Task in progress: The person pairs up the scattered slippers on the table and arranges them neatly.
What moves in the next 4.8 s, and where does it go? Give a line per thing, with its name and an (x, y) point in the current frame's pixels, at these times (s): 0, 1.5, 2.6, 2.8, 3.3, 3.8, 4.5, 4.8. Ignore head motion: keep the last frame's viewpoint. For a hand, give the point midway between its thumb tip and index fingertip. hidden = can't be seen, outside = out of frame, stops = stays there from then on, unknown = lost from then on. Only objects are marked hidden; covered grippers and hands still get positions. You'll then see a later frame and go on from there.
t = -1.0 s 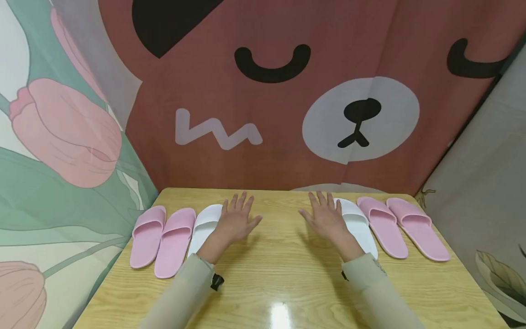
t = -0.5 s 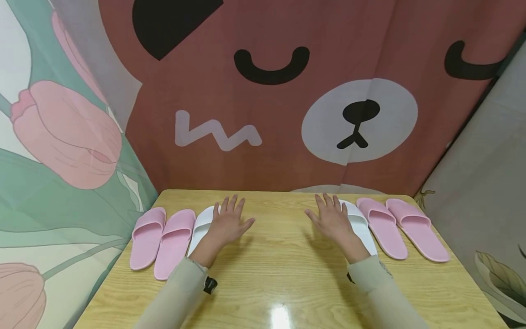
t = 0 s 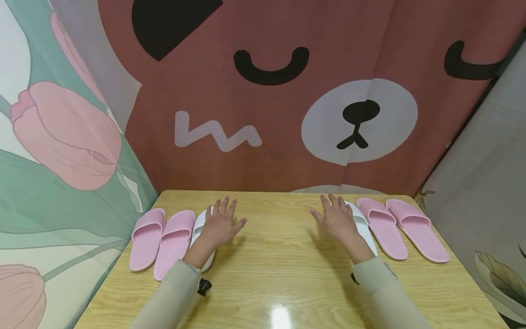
left hand: (242, 210) (229, 209) (223, 210) (222, 211) (222, 212) (221, 214) stops
right hand: (319, 202) (330, 202) (334, 204) (335, 204) (337, 206) (338, 206) stops

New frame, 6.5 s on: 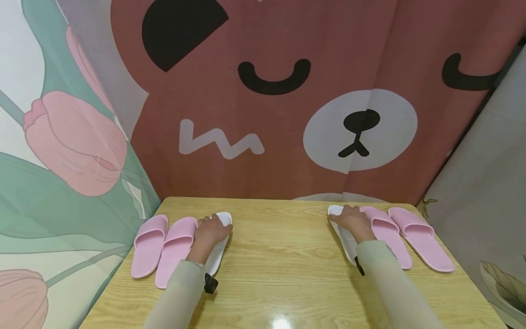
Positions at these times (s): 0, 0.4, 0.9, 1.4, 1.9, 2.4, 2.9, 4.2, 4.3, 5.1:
white slipper: (216, 243) (220, 240) (225, 237) (233, 234) (240, 231) (245, 229) (249, 228) (262, 226) stops
white slipper: (348, 236) (345, 235) (339, 233) (334, 231) (328, 229) (324, 227) (320, 225) (305, 225) (305, 225) (300, 227)
left hand: (223, 222) (227, 219) (231, 217) (237, 213) (244, 210) (250, 208) (256, 205) (269, 206) stops
right hand: (341, 214) (338, 214) (332, 217) (327, 214) (321, 213) (318, 210) (311, 202) (298, 203) (297, 204) (293, 205)

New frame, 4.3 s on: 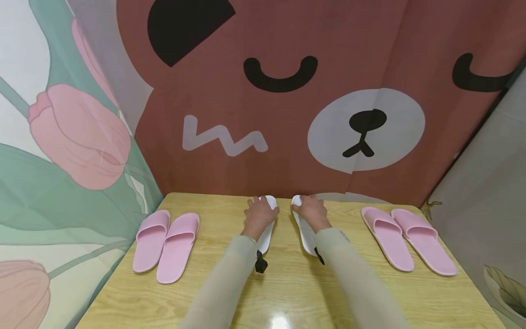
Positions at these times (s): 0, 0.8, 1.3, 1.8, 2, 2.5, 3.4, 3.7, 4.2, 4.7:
left hand: (272, 205) (273, 205) (273, 205) (273, 205) (273, 205) (269, 202) (257, 199) (253, 198) (245, 202) (237, 205)
right hand: (299, 203) (295, 204) (296, 205) (295, 207) (295, 206) (298, 205) (312, 201) (317, 201) (328, 201) (337, 203)

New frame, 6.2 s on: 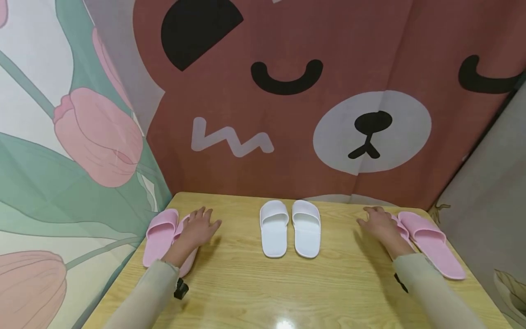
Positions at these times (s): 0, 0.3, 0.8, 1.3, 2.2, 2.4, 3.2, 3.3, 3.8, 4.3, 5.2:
left hand: (217, 215) (214, 216) (210, 218) (207, 221) (202, 223) stops
right hand: (365, 215) (370, 215) (373, 213) (378, 213) (381, 216) stops

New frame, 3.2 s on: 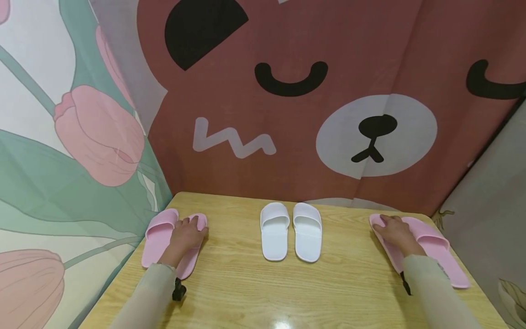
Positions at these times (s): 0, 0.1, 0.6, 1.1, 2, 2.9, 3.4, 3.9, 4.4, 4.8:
pink slipper: (189, 246) (190, 246) (190, 246) (190, 246) (191, 245) (192, 243) (194, 241) (197, 241) (200, 240) (202, 239)
pink slipper: (394, 245) (394, 245) (393, 246) (392, 245) (391, 244) (390, 243) (385, 241) (380, 239) (373, 237) (369, 235)
left hand: (203, 224) (204, 224) (204, 224) (204, 225) (205, 226) (205, 220) (208, 218) (210, 216) (213, 215) (215, 214)
right hand: (382, 220) (381, 220) (381, 220) (381, 222) (380, 222) (381, 218) (377, 216) (370, 212) (364, 209) (359, 209)

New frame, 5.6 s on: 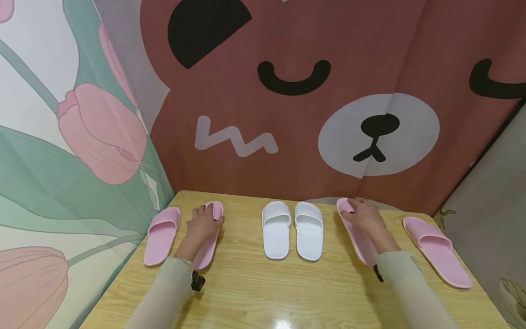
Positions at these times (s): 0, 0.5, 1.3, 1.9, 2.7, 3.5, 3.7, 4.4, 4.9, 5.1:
pink slipper: (206, 236) (208, 233) (206, 234) (208, 232) (210, 231) (214, 229) stops
pink slipper: (359, 231) (352, 229) (339, 227) (331, 225) (316, 223) (304, 221) (300, 220) (284, 219) (276, 219) (273, 220)
left hand: (218, 211) (220, 209) (219, 210) (220, 209) (222, 207) (226, 205) stops
right hand: (348, 204) (341, 203) (329, 201) (320, 200) (306, 198) (294, 195) (289, 195) (272, 194) (265, 195) (261, 195)

